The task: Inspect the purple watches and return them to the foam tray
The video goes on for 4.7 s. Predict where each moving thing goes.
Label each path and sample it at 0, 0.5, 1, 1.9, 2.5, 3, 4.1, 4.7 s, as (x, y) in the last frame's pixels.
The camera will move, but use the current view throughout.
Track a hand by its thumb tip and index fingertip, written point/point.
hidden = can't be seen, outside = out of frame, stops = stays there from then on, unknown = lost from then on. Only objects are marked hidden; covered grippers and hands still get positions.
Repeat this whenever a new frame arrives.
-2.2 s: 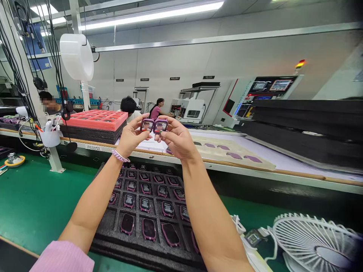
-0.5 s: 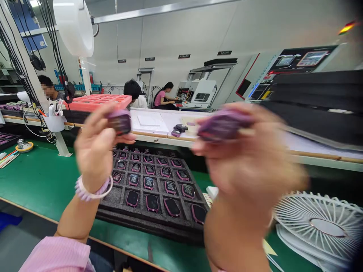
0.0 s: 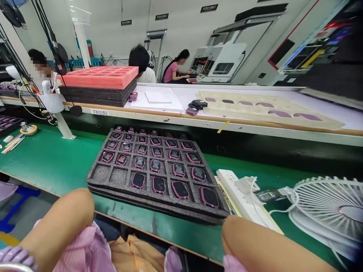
purple smartwatch: (89, 129) (70, 153) (100, 171) stops
purple smartwatch: (198, 134) (153, 155) (122, 169) (121, 173) (121, 176) stops
purple smartwatch: (138, 181) (138, 181) (140, 180) (142, 178) (147, 131) (146, 126) (147, 135) (147, 135)
purple smartwatch: (159, 185) (159, 185) (159, 184) (158, 183) (164, 135) (161, 128) (166, 137) (166, 139)

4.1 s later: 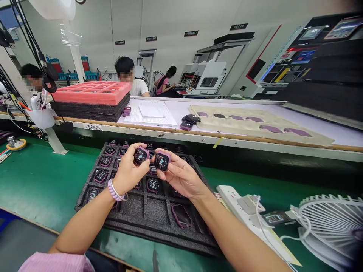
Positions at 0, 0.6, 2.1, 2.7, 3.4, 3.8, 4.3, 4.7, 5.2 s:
purple smartwatch: (141, 156) (141, 156) (142, 156) (143, 156) (148, 158) (148, 159) stops
left hand: (148, 160)/(146, 147) (149, 161)/(146, 147) (151, 162)/(148, 147) (141, 149)/(144, 146) (149, 156)/(148, 148) (149, 161)/(148, 151) (153, 162)/(148, 152) (150, 164)/(148, 150) (150, 161)/(150, 152)
right hand: (167, 165)/(157, 151) (168, 166)/(157, 153) (169, 167)/(158, 153) (164, 153)/(156, 152) (161, 163)/(157, 153) (161, 163)/(157, 153) (161, 167)/(156, 154) (162, 169)/(158, 152) (162, 161)/(160, 155)

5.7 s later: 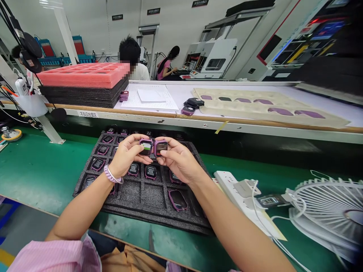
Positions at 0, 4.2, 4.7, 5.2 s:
purple smartwatch: (146, 147) hidden hidden (119, 93)
left hand: (146, 146)/(147, 139) (80, 227)/(82, 223) (98, 220)/(93, 211) (133, 104)/(117, 66)

